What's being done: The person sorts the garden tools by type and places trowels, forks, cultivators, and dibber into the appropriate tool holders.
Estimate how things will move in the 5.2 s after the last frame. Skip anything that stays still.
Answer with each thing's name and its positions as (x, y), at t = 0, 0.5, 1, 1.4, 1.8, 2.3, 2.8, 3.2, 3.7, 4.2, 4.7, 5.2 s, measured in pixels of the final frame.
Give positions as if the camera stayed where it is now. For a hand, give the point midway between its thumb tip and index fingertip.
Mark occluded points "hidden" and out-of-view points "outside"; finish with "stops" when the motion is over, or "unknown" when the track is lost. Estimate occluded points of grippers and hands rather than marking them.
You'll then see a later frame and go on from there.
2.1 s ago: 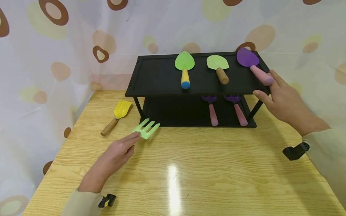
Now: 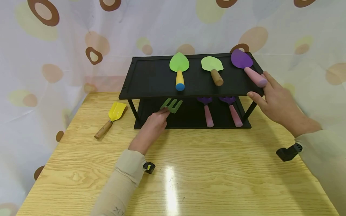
light green garden fork with wooden handle: (170, 109) (174, 106) (178, 105) stops
left hand: (172, 115) (179, 112) (185, 115) (187, 115) (187, 115) (183, 118) (185, 118) (186, 116) (186, 117) (177, 123) (162, 130) (142, 135)

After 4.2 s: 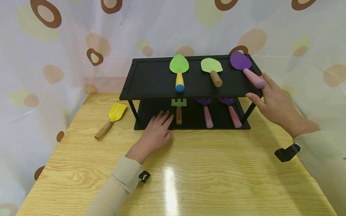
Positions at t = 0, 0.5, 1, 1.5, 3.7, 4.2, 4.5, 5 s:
yellow shovel with wooden handle: (114, 118) (114, 118) (114, 118) (114, 118) (107, 114) (108, 105) (106, 97) (111, 83)
left hand: (177, 123) (162, 130) (142, 135) (125, 131) (111, 122) (111, 114) (109, 107) (114, 94)

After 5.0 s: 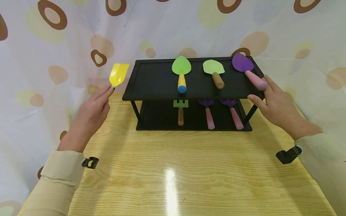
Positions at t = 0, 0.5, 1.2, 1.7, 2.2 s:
yellow shovel with wooden handle: (115, 83) (131, 76) (141, 78) (142, 74) (143, 72)
left hand: (117, 94) (132, 89) (145, 87) (151, 86) (156, 82)

